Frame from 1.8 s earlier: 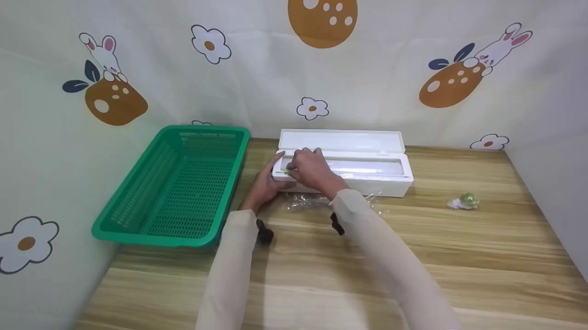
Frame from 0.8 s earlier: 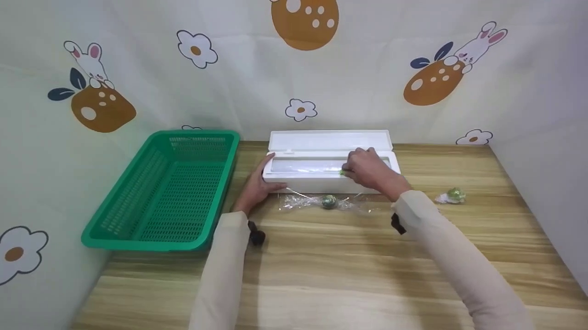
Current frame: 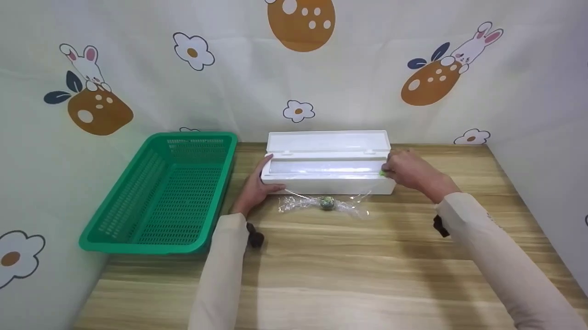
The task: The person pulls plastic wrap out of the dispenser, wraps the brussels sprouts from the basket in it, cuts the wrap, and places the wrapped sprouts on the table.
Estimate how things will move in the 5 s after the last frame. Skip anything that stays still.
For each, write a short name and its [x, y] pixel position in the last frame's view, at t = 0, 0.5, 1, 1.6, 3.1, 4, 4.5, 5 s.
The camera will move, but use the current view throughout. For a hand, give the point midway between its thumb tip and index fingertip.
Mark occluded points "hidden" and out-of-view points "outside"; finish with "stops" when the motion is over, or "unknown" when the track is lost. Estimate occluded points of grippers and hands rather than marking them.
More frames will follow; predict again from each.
brussels sprout in plastic wrap: [327, 204] [327, 204] [327, 204] [327, 204] [323, 203] [322, 204] [324, 214] [330, 216]
left hand: [275, 173] [275, 173] [275, 173] [274, 173] [308, 196] [319, 212] [326, 216] [327, 218]
right hand: [382, 178] [384, 178] [391, 176] [391, 176] [338, 201] [331, 212] [335, 219] [330, 219]

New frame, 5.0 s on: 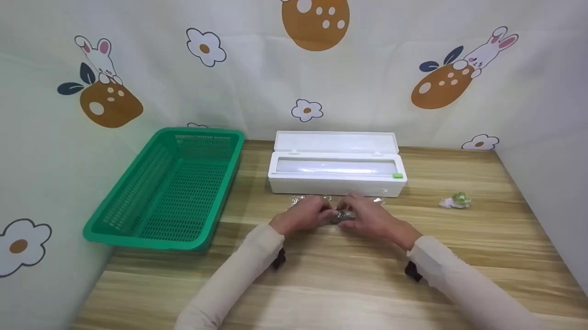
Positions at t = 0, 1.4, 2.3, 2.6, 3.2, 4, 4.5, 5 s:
brussels sprout in plastic wrap: [340, 215] [337, 212] [340, 219] [336, 214] [338, 222] [333, 215] [333, 211] [329, 206]
left hand: [332, 218] [327, 212] [339, 223] [338, 221] [337, 226] [332, 219] [327, 210] [325, 207]
right hand: [335, 219] [342, 223] [340, 217] [335, 219] [339, 225] [337, 218] [335, 215] [329, 209]

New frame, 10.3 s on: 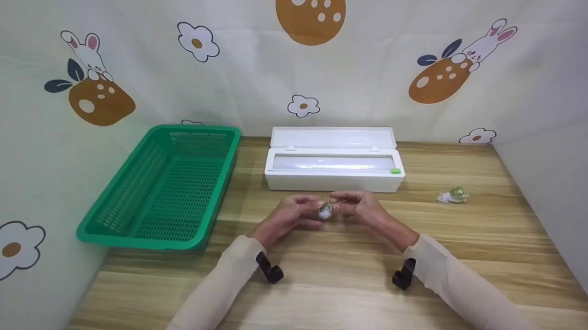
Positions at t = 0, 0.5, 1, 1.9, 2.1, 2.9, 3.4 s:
brussels sprout in plastic wrap: [325, 211] [331, 211] [338, 212] [351, 213] [357, 211] [416, 202] [431, 202]
left hand: [319, 206] [323, 208] [330, 212] [344, 212] [352, 209] [385, 203] [366, 204]
right hand: [328, 205] [330, 208] [336, 210] [349, 212] [356, 211] [417, 201] [431, 202]

